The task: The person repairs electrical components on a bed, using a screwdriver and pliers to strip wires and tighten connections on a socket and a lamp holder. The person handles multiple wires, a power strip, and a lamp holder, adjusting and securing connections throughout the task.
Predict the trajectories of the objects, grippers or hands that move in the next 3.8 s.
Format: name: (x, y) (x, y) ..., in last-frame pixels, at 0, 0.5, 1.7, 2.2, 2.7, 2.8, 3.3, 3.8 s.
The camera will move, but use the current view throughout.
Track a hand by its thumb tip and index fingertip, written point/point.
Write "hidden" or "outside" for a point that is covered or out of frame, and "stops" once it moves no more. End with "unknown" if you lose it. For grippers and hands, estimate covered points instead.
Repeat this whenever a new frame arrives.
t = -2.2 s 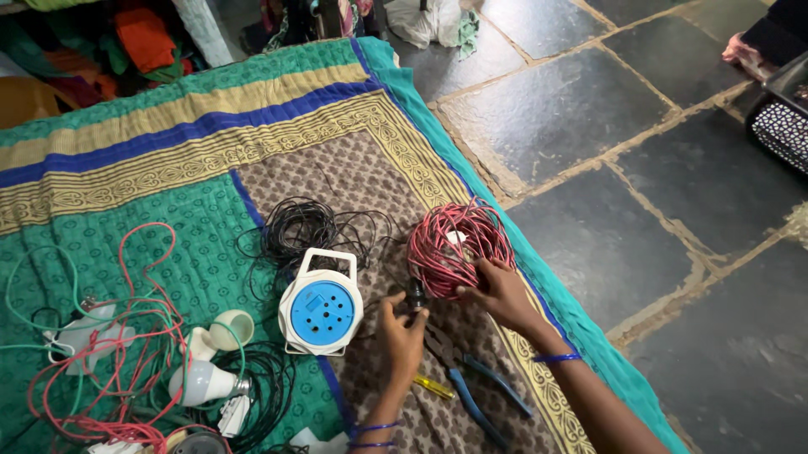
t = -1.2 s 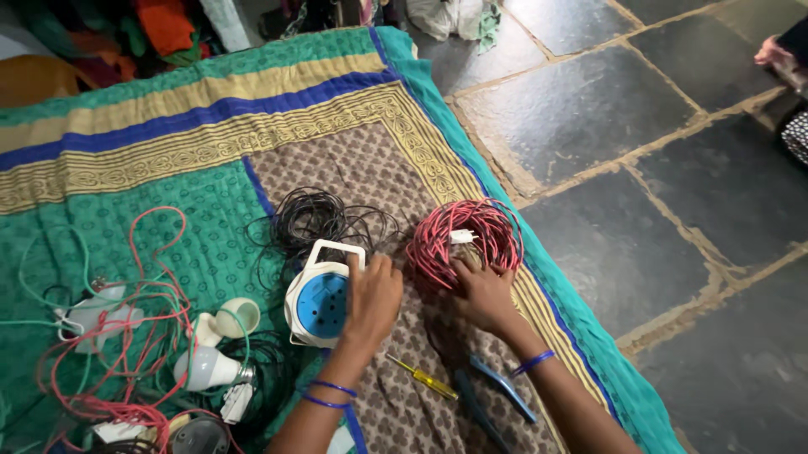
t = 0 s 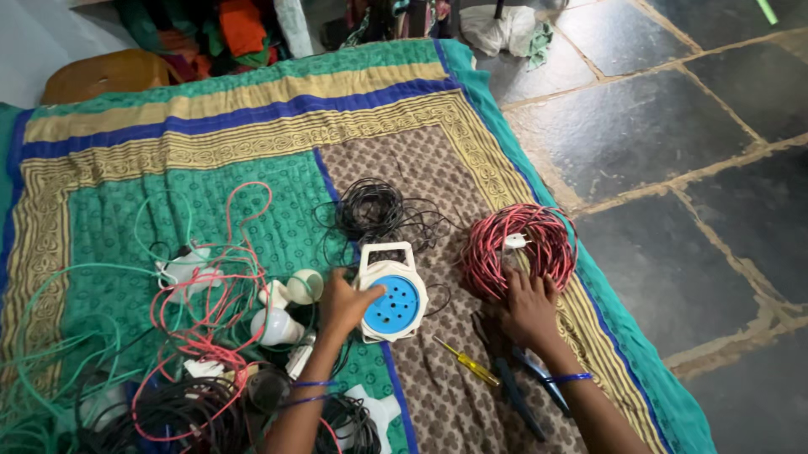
white and blue extension reel: (389, 300) (307, 225) (270, 237) stops
loose bundle of thin black wire: (372, 211) (372, 211) (372, 211) (379, 230) (390, 229) (386, 234) (380, 242) (380, 242)
small black cable coil: (347, 425) (347, 425) (347, 425) (347, 425) (348, 439) (338, 420) (236, 301) (235, 290)
white cross-shaped junction box: (375, 412) (375, 412) (375, 412) (375, 412) (375, 412) (375, 412) (364, 336) (343, 321)
left hand: (382, 290)/(357, 280) (293, 240)/(286, 232) (381, 320)/(377, 291) (362, 343)/(367, 318) (332, 411)/(344, 389) (321, 400)/(330, 376) (233, 324)/(200, 298) (226, 312)/(196, 281)
right hand: (490, 302)/(508, 265) (490, 302)/(508, 267) (474, 289)/(507, 237) (377, 287)/(373, 249) (396, 261)/(396, 235) (386, 288)/(382, 258) (343, 359)/(350, 313) (327, 391)/(312, 369)

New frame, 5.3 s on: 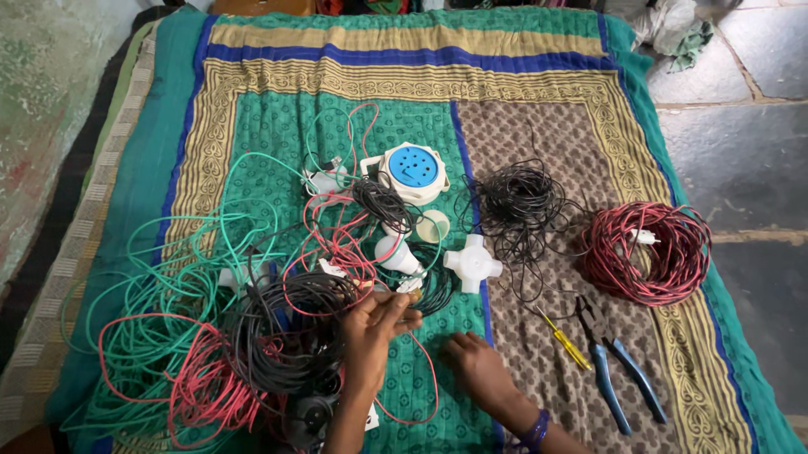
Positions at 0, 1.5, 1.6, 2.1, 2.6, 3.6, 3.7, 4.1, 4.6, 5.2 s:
dark grey round lamp holder: hidden (453, 291) (472, 298) (531, 333) (557, 342) (576, 359) (576, 359) (580, 358) (592, 351) (573, 331)
left hand: (400, 300)/(403, 300) (460, 317)/(456, 299) (470, 327)/(471, 299) (518, 357)/(504, 296) (538, 366)/(537, 314) (534, 385)/(550, 344) (535, 383)/(553, 344) (539, 376)/(559, 350) (560, 366)/(586, 351) (549, 358)/(551, 303)
right hand: (447, 362)/(447, 353) (538, 307)/(533, 299) (555, 304)/(548, 292) (562, 347)/(562, 331) (560, 365)/(567, 342) (567, 375)/(579, 351) (566, 376)/(581, 350) (566, 376)/(582, 354) (568, 365)/(592, 353) (590, 351)/(591, 335)

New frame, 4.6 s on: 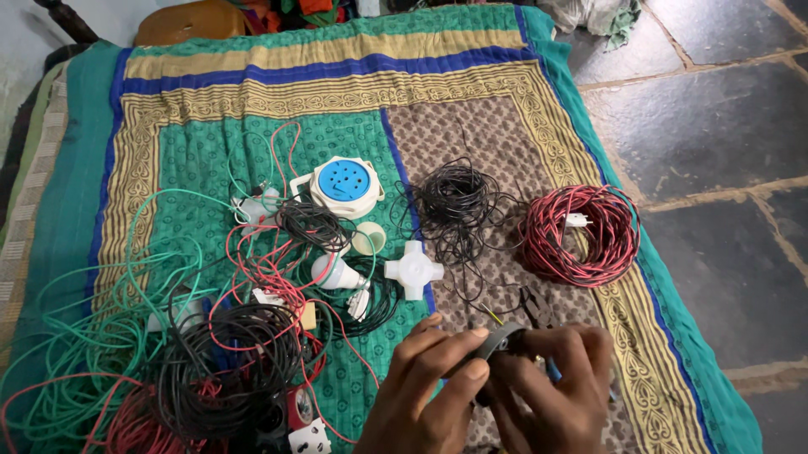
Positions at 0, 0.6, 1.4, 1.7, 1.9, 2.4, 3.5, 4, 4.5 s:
dark grey round lamp holder: (497, 357) (482, 338) (494, 339) (496, 339) (500, 338) (502, 336) (497, 333) (493, 327) (490, 325)
left hand: (470, 375)/(474, 363) (465, 368)/(444, 316) (470, 372)/(472, 327) (470, 374)/(473, 322) (470, 372)/(480, 324) (477, 363)/(474, 322) (478, 364)/(469, 317) (462, 354)/(477, 321) (471, 357)/(461, 306)
right hand: (480, 373)/(497, 359) (500, 355)/(499, 340) (490, 345)/(500, 335) (498, 360)/(507, 337) (492, 351)/(504, 335) (497, 359)/(507, 332) (495, 353)/(504, 331) (481, 343)/(493, 323) (491, 343)/(499, 324)

